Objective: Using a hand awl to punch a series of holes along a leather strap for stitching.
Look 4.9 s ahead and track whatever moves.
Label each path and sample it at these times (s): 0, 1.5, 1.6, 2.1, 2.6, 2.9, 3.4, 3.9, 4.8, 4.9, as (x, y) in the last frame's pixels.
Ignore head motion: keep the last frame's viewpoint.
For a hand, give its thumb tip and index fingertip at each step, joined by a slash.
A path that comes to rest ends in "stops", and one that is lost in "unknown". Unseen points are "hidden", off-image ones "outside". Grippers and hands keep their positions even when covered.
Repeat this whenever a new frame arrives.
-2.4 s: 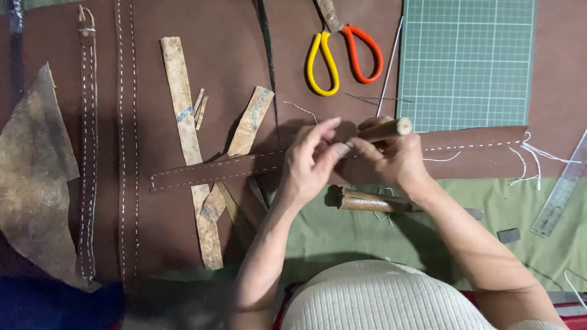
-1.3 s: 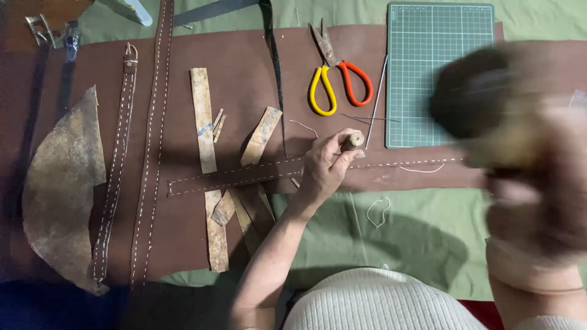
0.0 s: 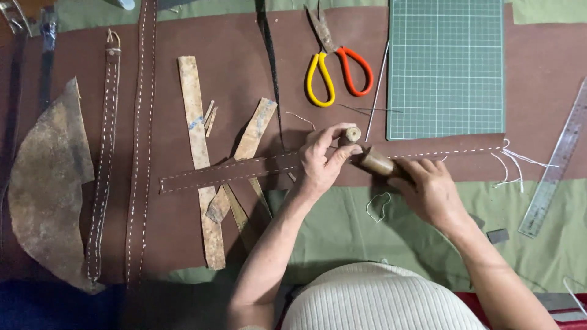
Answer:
awl with light wooden handle: (349, 137) (375, 144) (377, 142) (352, 120) (363, 144) (365, 134) (361, 149) (378, 164) (417, 136) (407, 136)
metal file with thick brown wooden handle: (404, 177) (391, 242) stops
left hand: (361, 147)/(353, 126) (340, 156)/(336, 145) (340, 156)/(336, 144) (341, 157)/(335, 147) (341, 157)/(338, 146) (340, 157)/(338, 145) stops
right hand: (392, 179)/(395, 159) (353, 143)/(370, 134) (361, 147)/(376, 131) (333, 136)/(352, 127) (345, 157)/(343, 146) (347, 141)/(364, 122) (343, 159)/(346, 143) (377, 184)/(383, 148) (417, 124)/(409, 131) (403, 126)/(402, 132)

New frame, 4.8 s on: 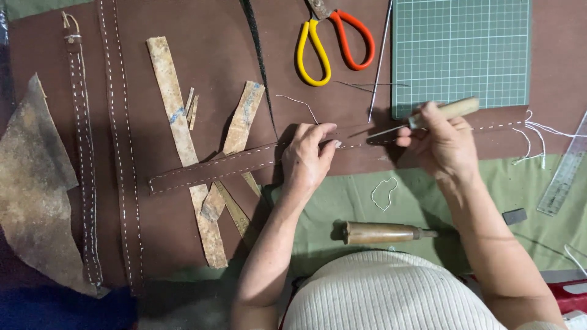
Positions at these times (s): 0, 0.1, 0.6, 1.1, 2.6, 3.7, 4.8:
awl with light wooden handle: (427, 117) (415, 118) (404, 112) (401, 113) (399, 112) (368, 121) (348, 123)
left hand: (333, 143)/(333, 128) (335, 144)/(334, 128) (336, 144)/(334, 127) (336, 144)/(333, 127) (335, 143)/(334, 128) (351, 143)/(340, 106) (355, 137)/(345, 115)
right hand: (427, 103)/(417, 112) (410, 106)/(408, 113) (394, 101)/(395, 106) (390, 103)/(394, 108) (386, 101)/(391, 107) (343, 133)/(351, 126) (382, 246)/(380, 223)

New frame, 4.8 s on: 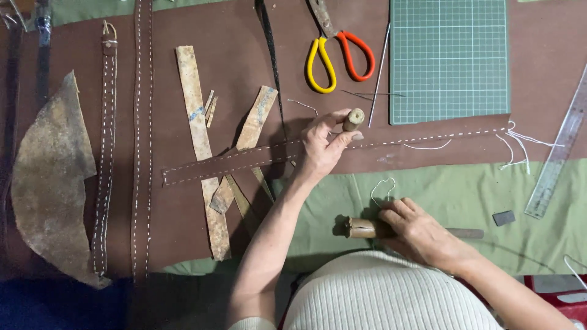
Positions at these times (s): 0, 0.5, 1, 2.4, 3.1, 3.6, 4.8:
awl with light wooden handle: (352, 121) (356, 122) (358, 123) (357, 125) (373, 116) (339, 168) (377, 116)
metal file with thick brown wooden handle: (399, 230) (522, 129) (521, 118) (426, 170) (396, 176) stops
left hand: (358, 134)/(349, 113) (363, 137)/(353, 117) (363, 139)/(353, 119) (362, 135)/(354, 120) (341, 144)/(341, 131) (346, 147)/(343, 131) (349, 143)/(343, 132)
right hand: (382, 241)/(379, 219) (483, 153)/(542, 66) (502, 129)/(520, 26) (398, 177)/(401, 142) (350, 133)/(352, 127) (336, 160)/(323, 157) (357, 127)/(366, 115)

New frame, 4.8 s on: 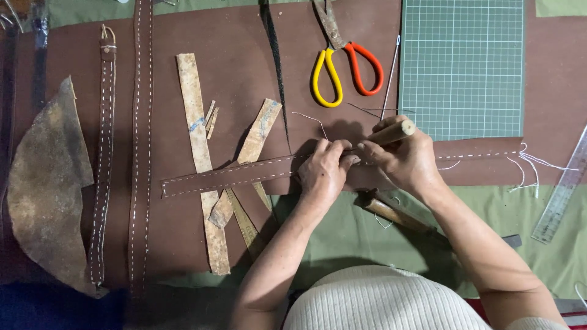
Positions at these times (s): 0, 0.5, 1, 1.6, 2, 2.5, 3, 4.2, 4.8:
awl with light wooden handle: (385, 137) (394, 146) (399, 142) (385, 178) (394, 187) (388, 186) (391, 173) (412, 154) (410, 151)
left hand: (354, 160)/(349, 148) (355, 160)/(349, 148) (355, 160)/(350, 148) (343, 154)/(347, 147) (344, 153)/(345, 148) (344, 153)/(345, 148) (352, 158)/(356, 148) (356, 161)/(351, 145) (356, 161)/(351, 145)
right hand: (364, 146)/(373, 134) (365, 162)/(368, 153) (377, 153)/(385, 139) (364, 177)/(365, 174) (368, 186)/(369, 180) (368, 184)/(379, 178) (376, 177)/(385, 161) (411, 153)/(415, 145) (409, 149)/(412, 142)

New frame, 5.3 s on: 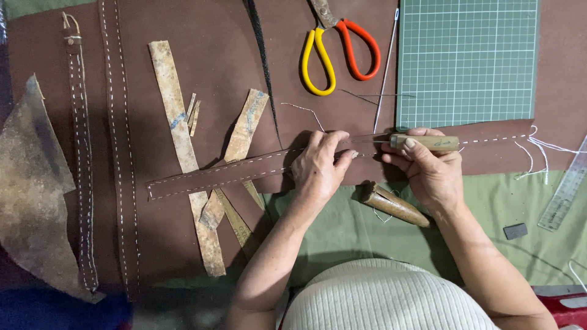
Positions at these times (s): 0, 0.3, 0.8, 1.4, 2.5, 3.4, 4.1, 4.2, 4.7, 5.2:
awl with light wooden handle: (408, 143) (407, 142) (372, 147) (368, 149) (368, 147) (363, 145) (361, 157) (371, 143) (402, 150) (399, 144)
metal file with thick brown wooden handle: (409, 213) (409, 213) (409, 213) (414, 215) outside (425, 204) (390, 232) stops
left hand: (351, 154)/(345, 137) (352, 155)/(345, 138) (377, 172)/(366, 125) (382, 158)/(374, 133) (372, 150)/(374, 135) (378, 153)/(370, 134) (348, 154)/(345, 139) (350, 153)/(349, 137) stops
right hand: (406, 142)/(411, 133) (401, 138)/(408, 131) (358, 162)/(355, 142) (375, 210)/(383, 180) outside (393, 223)/(394, 179) (354, 165)/(347, 150) (365, 157)/(365, 134) (380, 159)/(389, 142) (376, 144)/(398, 132)

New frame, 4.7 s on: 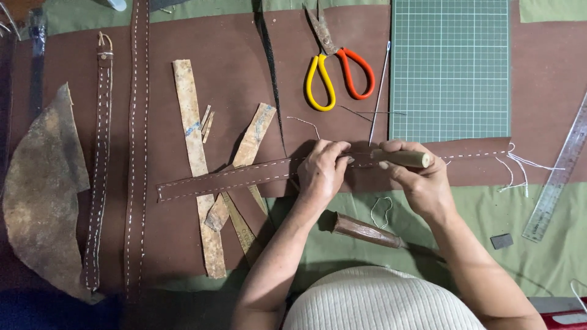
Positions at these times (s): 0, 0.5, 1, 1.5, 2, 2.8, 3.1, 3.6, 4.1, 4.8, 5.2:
awl with light wooden handle: (394, 158) (392, 153) (371, 145) (388, 150) (390, 147) (409, 167) (408, 163) (404, 161) (403, 161) (403, 151) (383, 131)
left hand: (347, 160)/(349, 146) (348, 160)/(347, 147) (346, 161)/(347, 147) (348, 160)/(348, 146) (348, 159)/(347, 145) (350, 160)/(348, 144) (351, 160)/(348, 144) (350, 160)/(348, 144) (351, 160)/(348, 144) (350, 160)/(348, 144) (355, 158)/(357, 131)
right hand: (375, 165)/(383, 150) (372, 153)/(391, 143) (344, 156)/(357, 137) (374, 162)/(378, 145) (362, 151)/(377, 140) (406, 169)/(412, 160) (409, 162)/(413, 155) (403, 160)/(408, 152) (402, 159)/(408, 152) (395, 148)/(403, 143) (361, 148)/(367, 132)

